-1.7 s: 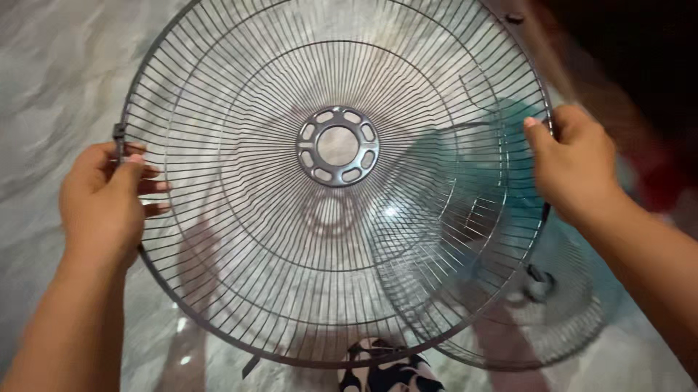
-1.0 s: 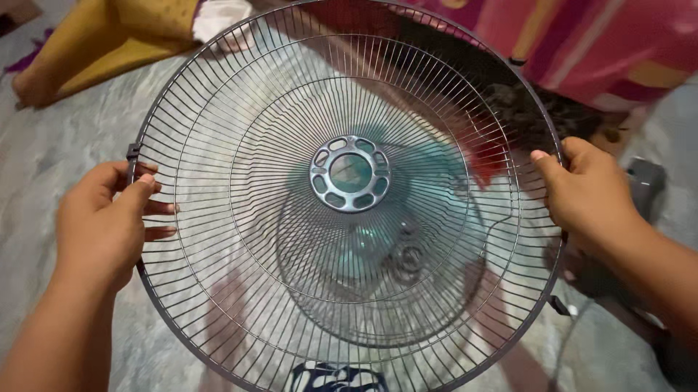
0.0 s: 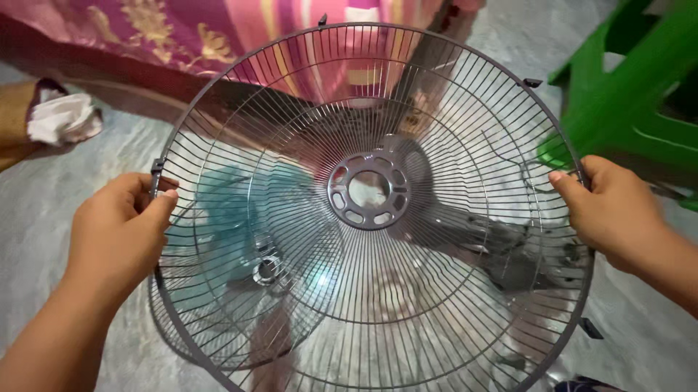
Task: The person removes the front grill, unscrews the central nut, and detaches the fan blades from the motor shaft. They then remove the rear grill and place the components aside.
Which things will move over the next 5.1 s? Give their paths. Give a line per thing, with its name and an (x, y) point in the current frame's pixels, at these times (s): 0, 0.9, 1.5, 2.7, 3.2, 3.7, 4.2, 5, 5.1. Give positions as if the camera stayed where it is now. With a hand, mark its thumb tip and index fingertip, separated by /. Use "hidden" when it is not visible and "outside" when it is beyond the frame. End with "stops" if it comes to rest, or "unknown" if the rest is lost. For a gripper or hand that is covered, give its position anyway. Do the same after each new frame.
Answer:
gray wire rear fan grill with open hub: (369, 189) (489, 196) (552, 227) (524, 240) (518, 242) stops
left hand: (171, 195)/(166, 195) (319, 156)/(300, 153) (386, 175)/(370, 160) (382, 184)/(366, 176) (385, 185)/(372, 173) stops
right hand: (555, 177)/(568, 197) (694, 234)/(697, 253) outside (692, 304)/outside (681, 310)/(689, 335) (675, 310)/(682, 335) (670, 309)/(674, 333) (662, 308)/(669, 330) (662, 305)/(670, 328)

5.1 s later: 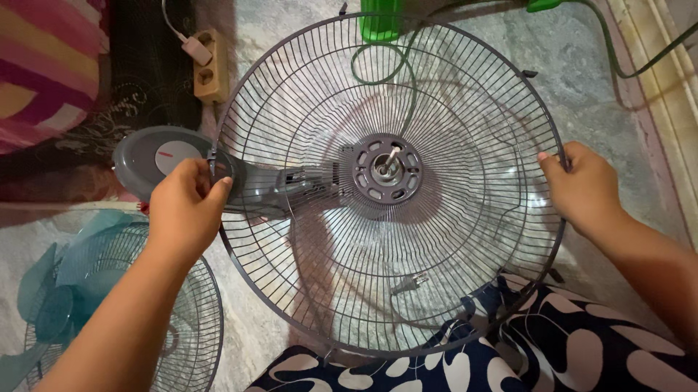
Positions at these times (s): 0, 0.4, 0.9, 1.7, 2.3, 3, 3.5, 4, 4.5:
left hand: (227, 181)/(209, 174) (223, 187)/(207, 181) (225, 190)/(209, 192) (227, 190)/(209, 188) (224, 190)/(207, 189) (232, 190)/(205, 173) (242, 183)/(211, 154) (247, 184)/(216, 143) (253, 207)/(219, 149)
right hand: (541, 156)/(556, 171) (535, 155)/(552, 172) (534, 156)/(554, 173) (535, 156)/(555, 174) (535, 154)/(549, 170) (539, 152)/(559, 151) (551, 150)/(580, 134) (528, 154)/(553, 132) (456, 176)/(464, 130)

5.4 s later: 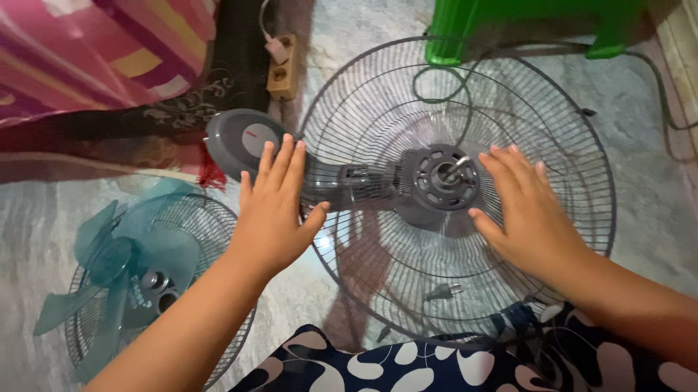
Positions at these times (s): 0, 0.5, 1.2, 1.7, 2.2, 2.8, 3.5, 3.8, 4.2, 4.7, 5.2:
gray plastic ring nut: (168, 303) (168, 303) (168, 303) (168, 303) (168, 303) (168, 303) (168, 303) (165, 299) (160, 289) (164, 284) (171, 286)
left hand: (324, 209)/(298, 144) (291, 222)/(254, 161) (206, 284)/(154, 233) (174, 323)/(121, 276) (164, 339)/(113, 298) (177, 325)/(151, 283) (185, 316)/(161, 292) (185, 316)/(168, 293) (179, 307)/(160, 274) (183, 301)/(166, 267) (191, 303)/(173, 265)
right hand: (473, 215)/(484, 157) (444, 216)/(448, 153) (349, 264)/(323, 206) (249, 313)/(201, 269) (185, 321)/(144, 283) (197, 316)/(170, 272) (197, 313)/(180, 276) (193, 312)/(179, 277) (193, 305)/(178, 265) (198, 298)/(181, 259) (200, 302)/(195, 255)

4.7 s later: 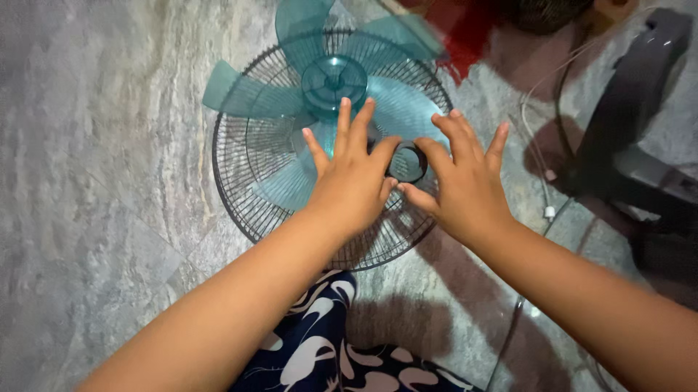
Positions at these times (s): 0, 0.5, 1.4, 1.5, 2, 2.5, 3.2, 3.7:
gray plastic ring nut: (406, 163) (440, 168) (581, 196) (611, 203) (697, 221) outside outside (674, 212)
left hand: (391, 188)/(399, 143) (425, 202)/(442, 152) (602, 260)/(658, 193) (641, 269)/outside outside outside outside outside
right hand: (404, 194)/(418, 144) (437, 208)/(466, 156) (623, 282)/(689, 208) (657, 290)/outside outside outside outside outside

